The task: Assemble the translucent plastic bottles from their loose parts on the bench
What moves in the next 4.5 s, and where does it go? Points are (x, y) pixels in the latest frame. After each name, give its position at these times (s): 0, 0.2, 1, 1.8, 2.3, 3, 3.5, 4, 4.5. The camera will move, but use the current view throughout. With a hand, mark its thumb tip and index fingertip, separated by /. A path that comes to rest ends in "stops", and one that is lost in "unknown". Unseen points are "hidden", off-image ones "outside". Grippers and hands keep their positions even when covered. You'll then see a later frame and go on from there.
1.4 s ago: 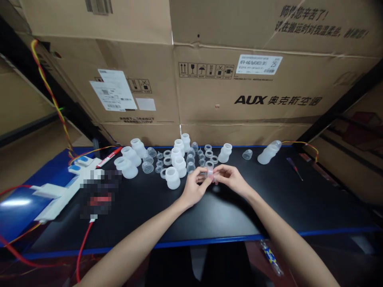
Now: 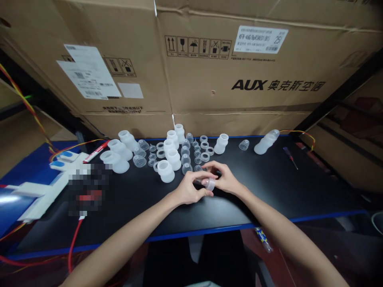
clear screw collar with teat: (209, 184) (210, 181) (208, 168) (198, 161) (199, 168) (198, 162) (200, 164) (202, 167) (193, 167)
frosted bottle body: (221, 144) (221, 144) (220, 145) (217, 156) (217, 164) (216, 159) (220, 164) (221, 164) (208, 169)
left hand: (214, 193)/(216, 179) (216, 190)/(216, 174) (212, 175)/(210, 164) (203, 167)/(199, 154) (209, 173)/(205, 161) (203, 166)/(199, 157) (205, 167)/(202, 159) (209, 173)/(204, 161) (210, 183)/(198, 153)
right hand: (201, 183)/(201, 170) (201, 181)/(202, 169) (217, 150)/(223, 141) (220, 162)/(221, 147) (223, 152)/(220, 160) (229, 165)/(221, 147) (232, 155)/(225, 155) (226, 155)/(225, 158) (215, 161)/(207, 171)

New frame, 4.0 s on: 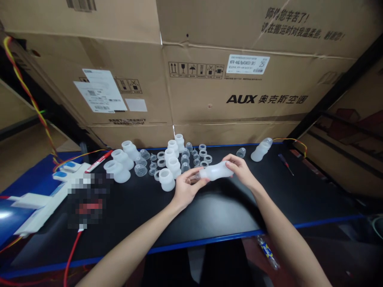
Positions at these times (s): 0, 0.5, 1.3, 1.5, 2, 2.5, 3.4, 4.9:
clear screw collar with teat: (202, 174) (194, 174) (206, 176) (206, 177) (206, 179) (214, 168) (228, 147) (244, 143)
frosted bottle body: (219, 171) (207, 176) (199, 184) (199, 185) (199, 190) (205, 178) (222, 157) (240, 150)
clear dome cap: (241, 152) (241, 152) (230, 159) (220, 163) (211, 174) (218, 162) (231, 141) (246, 139)
left hand: (209, 180)/(204, 169) (210, 190)/(197, 161) (212, 183)/(205, 173) (211, 183)/(204, 178) (213, 186)/(207, 182) (211, 185)/(204, 165) (207, 179)/(208, 172) (198, 174)/(199, 172)
right hand: (224, 162)/(223, 165) (214, 168)/(207, 179) (226, 156)/(228, 153) (222, 159)/(218, 155) (213, 179)/(205, 171) (216, 161)/(213, 159) (220, 157)/(225, 150) (208, 180)/(206, 167)

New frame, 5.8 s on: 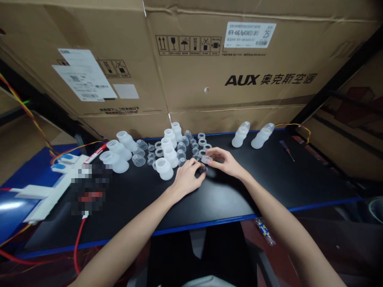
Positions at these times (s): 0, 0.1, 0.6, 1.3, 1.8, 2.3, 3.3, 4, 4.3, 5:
clear screw collar: (206, 159) (206, 160) (204, 160) (207, 161) (204, 158) (207, 153) (200, 168) (210, 166) (208, 165) (210, 157)
clear silicone teat: (202, 169) (201, 167) (202, 162) (205, 161) (203, 159) (205, 154) (198, 168) (206, 166) (204, 166) (210, 159)
left hand: (205, 172)/(204, 169) (205, 170)/(204, 166) (207, 170)/(199, 156) (208, 181)/(194, 146) (206, 178)/(193, 144) (204, 171)/(196, 145) (196, 162)/(202, 160) (207, 164)/(201, 174) (202, 163)/(199, 173) (200, 176)/(193, 181)
right hand: (207, 162)/(205, 153) (207, 166)/(204, 154) (206, 169)/(203, 155) (209, 169)/(205, 157) (206, 169)/(201, 156) (205, 161)/(205, 151) (200, 174)/(194, 165) (206, 174)/(201, 164) (206, 172)/(200, 161) (212, 163)/(203, 154)

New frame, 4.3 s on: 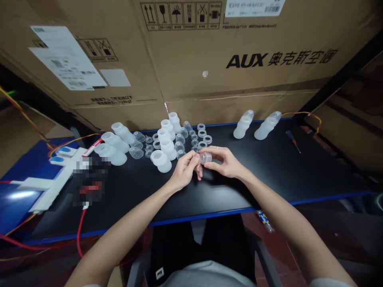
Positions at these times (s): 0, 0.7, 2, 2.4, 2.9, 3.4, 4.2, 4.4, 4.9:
frosted bottle body: (161, 161) (161, 161) (174, 153) (176, 158) (175, 156) (199, 162) (195, 167) (190, 173) (188, 176)
clear screw collar: (205, 158) (208, 149) (205, 169) (205, 160) (203, 148) (209, 154) (206, 161) (203, 163) (200, 163)
clear silicone teat: (202, 159) (208, 151) (205, 173) (204, 163) (202, 151) (205, 153) (209, 158) (207, 160) (205, 160)
left hand: (199, 156)/(197, 166) (197, 170)/(190, 174) (193, 164)/(206, 166) (192, 158)/(197, 148) (189, 155)/(188, 139) (205, 165)/(200, 150) (206, 175)/(201, 162) (199, 175)/(203, 167) (199, 168)/(202, 171)
right hand: (204, 165)/(198, 153) (211, 156)/(201, 146) (205, 166)/(199, 170) (207, 159)/(198, 160) (208, 157)/(206, 145) (208, 156)/(204, 151) (205, 167)/(201, 158) (205, 172)/(196, 161) (205, 167)/(197, 158)

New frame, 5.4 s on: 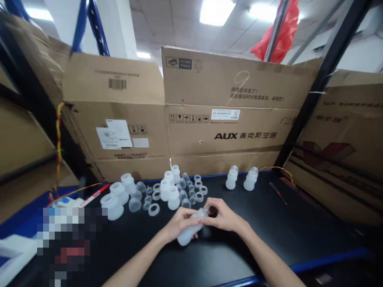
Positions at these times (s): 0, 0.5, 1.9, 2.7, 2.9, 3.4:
frosted bottle body: (189, 231) (182, 238) (182, 241) (186, 237) (189, 228) (202, 217)
clear screw collar: (202, 215) (198, 228) (195, 235) (198, 222) (201, 222) (213, 205)
clear silicone teat: (206, 211) (203, 223) (200, 231) (203, 217) (205, 222) (217, 202)
left hand: (199, 219)/(201, 222) (189, 217)/(198, 228) (191, 208)/(201, 224) (197, 216)/(203, 215) (198, 228)/(192, 196) (208, 225)/(202, 202)
right hand: (198, 221)/(203, 214) (203, 229)/(191, 215) (202, 230)/(196, 218) (198, 221)/(200, 212) (196, 220)/(203, 217) (209, 199)/(212, 200)

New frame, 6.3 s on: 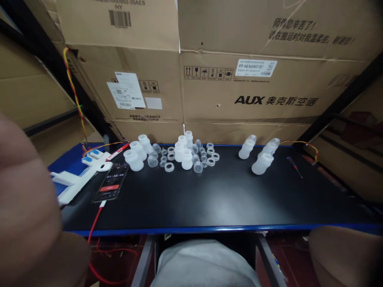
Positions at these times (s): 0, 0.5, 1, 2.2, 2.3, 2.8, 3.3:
clear screw collar: (211, 162) (211, 162) (211, 162) (217, 168) (217, 167) (219, 159) (217, 165)
clear silicone teat: (204, 164) hidden hidden (210, 172) (210, 174) (211, 163) (210, 165)

